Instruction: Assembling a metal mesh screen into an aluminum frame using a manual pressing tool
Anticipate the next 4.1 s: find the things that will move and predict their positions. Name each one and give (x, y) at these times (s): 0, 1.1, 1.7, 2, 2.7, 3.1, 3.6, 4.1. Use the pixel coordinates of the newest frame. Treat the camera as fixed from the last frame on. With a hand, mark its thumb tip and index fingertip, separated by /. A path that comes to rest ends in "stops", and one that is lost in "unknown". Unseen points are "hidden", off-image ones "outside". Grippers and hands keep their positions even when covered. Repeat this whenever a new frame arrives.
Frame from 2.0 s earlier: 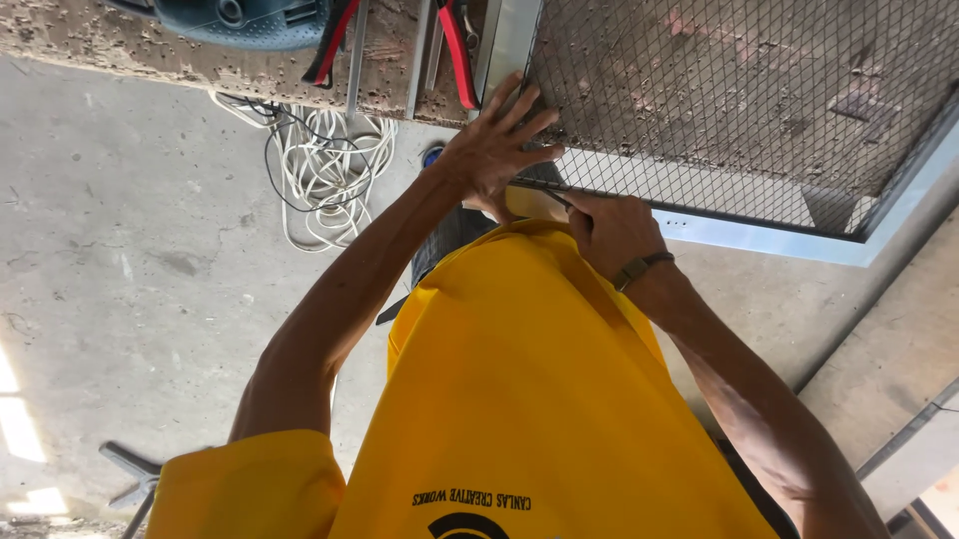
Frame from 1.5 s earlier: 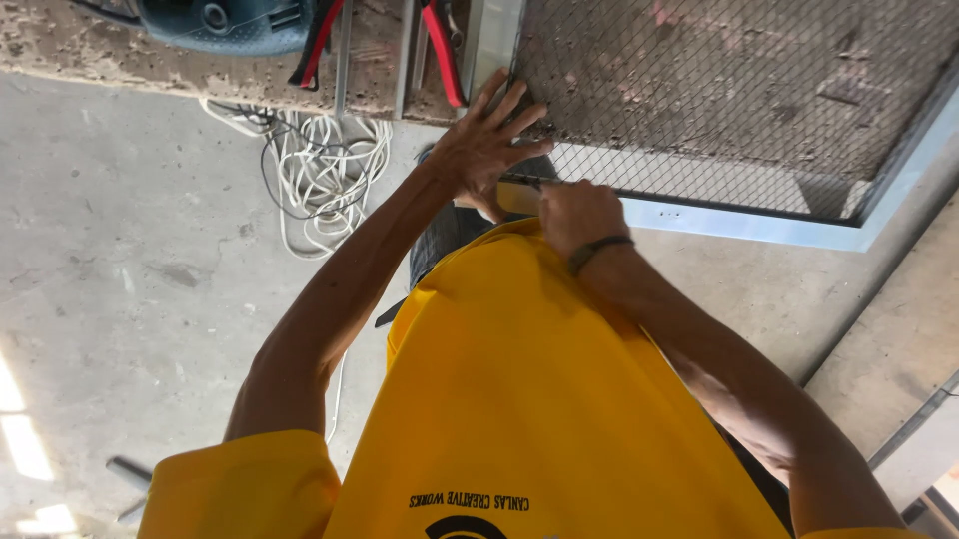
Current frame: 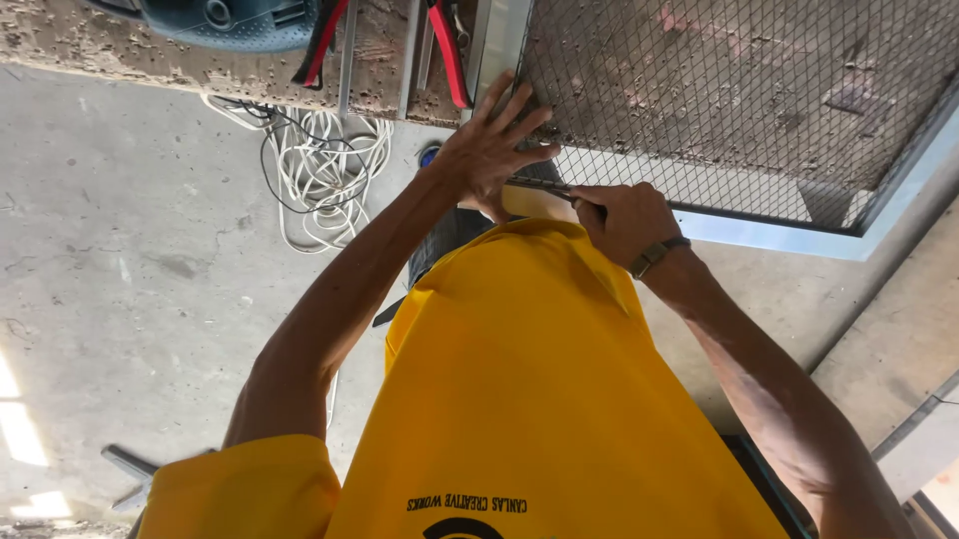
left hand: (508, 243)/(561, 152) (510, 239)/(561, 150) (544, 250)/(579, 138) (547, 245)/(581, 145) (545, 245)/(578, 160) (534, 231)/(579, 159) (542, 241)/(581, 160) (535, 241)/(577, 160)
right hand: (584, 203)/(572, 193) (584, 209)/(569, 195) (601, 214)/(589, 202) (596, 212)/(585, 199) (594, 216)/(587, 207) (586, 222)/(584, 208) (605, 215)/(596, 215) (595, 207)/(592, 214)

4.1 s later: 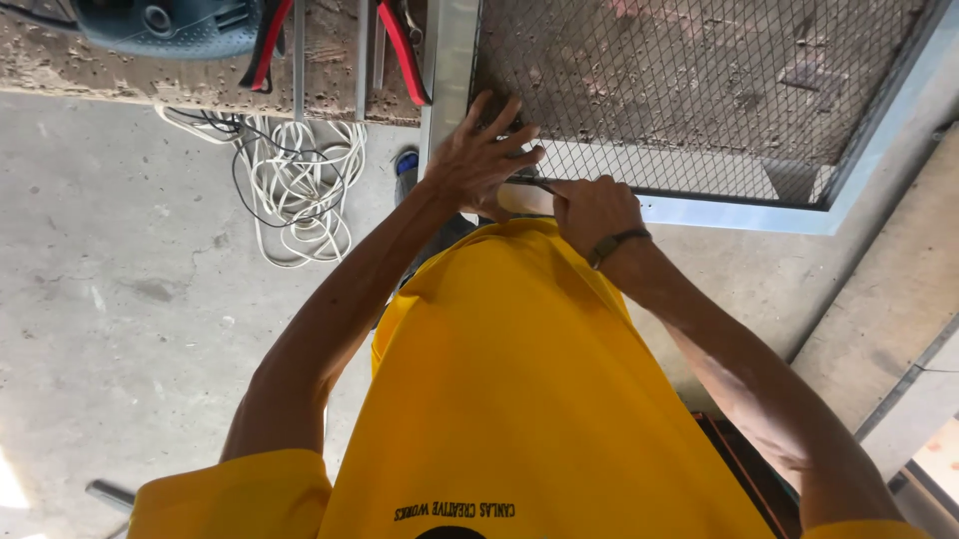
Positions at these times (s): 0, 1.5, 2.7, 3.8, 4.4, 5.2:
black screwdriver-like pressing tool: (559, 196) (575, 205) (574, 201) (592, 205) (584, 197) (591, 202)
left hand: (506, 236)/(541, 152) (527, 240)/(558, 145) (525, 225)/(559, 146) (554, 203)/(580, 139) (545, 229)/(577, 140) (554, 223)/(569, 149)
right hand: (561, 197)/(560, 205) (578, 211)/(575, 205) (578, 203)/(573, 210) (597, 212)/(587, 204) (586, 202)/(585, 209) (591, 201)/(583, 194)

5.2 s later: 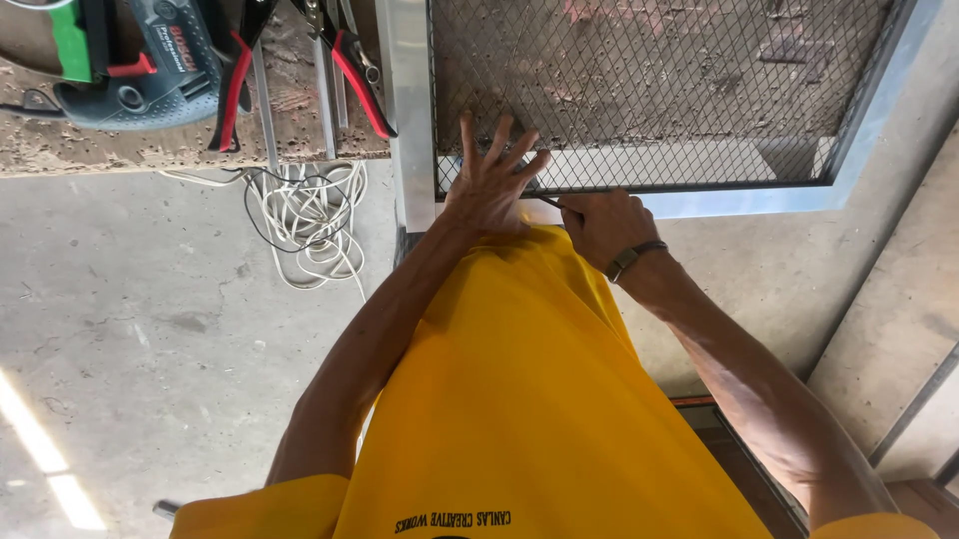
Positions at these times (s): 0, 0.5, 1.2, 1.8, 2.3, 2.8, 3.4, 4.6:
black screwdriver-like pressing tool: (566, 211) (540, 202) (587, 215) (585, 206) (580, 210) (591, 215) (556, 208) (585, 197)
left hand: (537, 233)/(542, 160) (525, 214)/(537, 161) (532, 238)/(548, 152) (545, 231)/(546, 158) (536, 232)/(548, 157) (540, 223)/(549, 157) (542, 215)/(556, 148) (554, 222)/(556, 146)
right hand: (565, 211)/(559, 203) (547, 221)/(548, 224) (586, 215)/(585, 222) (583, 208)/(577, 203) (577, 210)/(573, 205) (589, 220)/(585, 210) (570, 215)/(567, 222) (584, 198)/(582, 195)

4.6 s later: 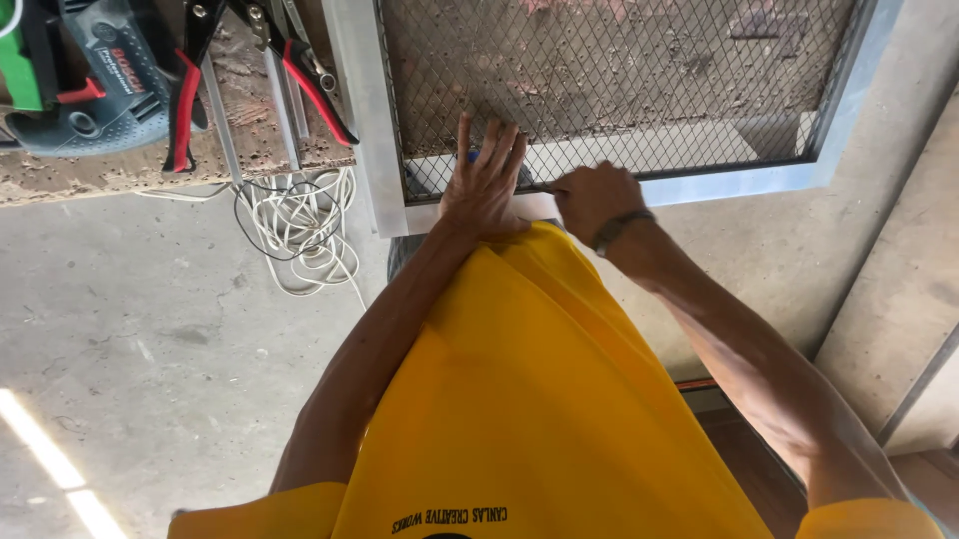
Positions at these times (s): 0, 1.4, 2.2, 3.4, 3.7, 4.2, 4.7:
black screwdriver-like pressing tool: (557, 190) (577, 207) (587, 206) (588, 207) (583, 203) (620, 181) (623, 204)
left hand: (529, 218)/(524, 140) (523, 202)/(547, 144) (526, 216)/(557, 148) (531, 218)/(550, 151) (532, 219)/(550, 151) (553, 233)/(558, 142) (598, 210)/(593, 132)
right hand: (556, 192)/(555, 188) (579, 213)/(574, 207) (581, 209)/(579, 199) (589, 213)/(586, 206) (588, 212)/(585, 207) (623, 191)/(614, 173) (626, 212)/(615, 196)

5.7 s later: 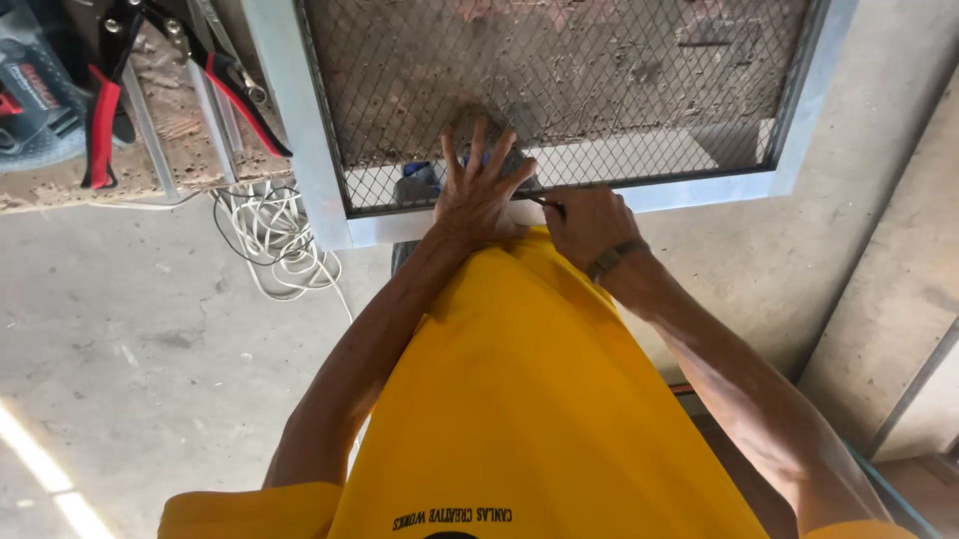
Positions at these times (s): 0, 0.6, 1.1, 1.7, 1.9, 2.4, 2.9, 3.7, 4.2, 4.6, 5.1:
black screwdriver-like pressing tool: (551, 205) (540, 208) (566, 214) (533, 203) (549, 200) (564, 216) (565, 196) (548, 198) (581, 213) (576, 212) (593, 209)
left hand: (519, 225)/(527, 168) (526, 212)/(528, 167) (531, 239)/(530, 164) (541, 231)/(530, 163) (517, 228)/(531, 169) (522, 226)/(531, 168) (519, 225)/(531, 167) (524, 226)/(529, 169) (526, 215)/(551, 153) (529, 217)/(553, 150) (516, 180)/(554, 150)
right hand: (547, 209)/(545, 198) (537, 217)/(545, 210) (570, 221)/(566, 215) (549, 219)/(549, 211) (549, 201)/(549, 195) (562, 221)/(561, 211) (558, 201)/(557, 192) (554, 216)/(556, 211) (580, 221)/(580, 208) (574, 216)/(573, 209) (591, 216)/(592, 203)

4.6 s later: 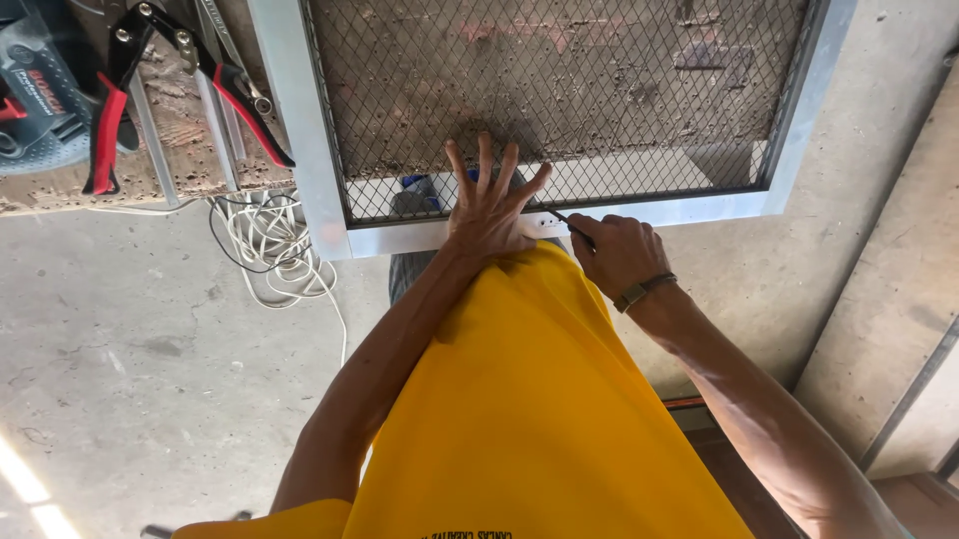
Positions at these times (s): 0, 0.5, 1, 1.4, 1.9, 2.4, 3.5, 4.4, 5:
black screwdriver-like pressing tool: (574, 228) (590, 225) (582, 225) (589, 228) (586, 226) (609, 227) (596, 216) (584, 214) (591, 215)
left hand: (527, 231)/(553, 167) (516, 195)/(554, 167) (514, 216)/(540, 169) (523, 221)/(554, 171) (522, 223)/(550, 167) (533, 220)/(557, 174) (546, 238)/(573, 169) stops
right hand: (572, 232)/(571, 225) (589, 233)/(590, 219) (578, 227)/(580, 218) (590, 235)/(590, 227) (585, 233)/(584, 225) (606, 231)/(605, 218) (592, 220)/(592, 211) (584, 223)/(590, 222) (592, 231)/(599, 225)

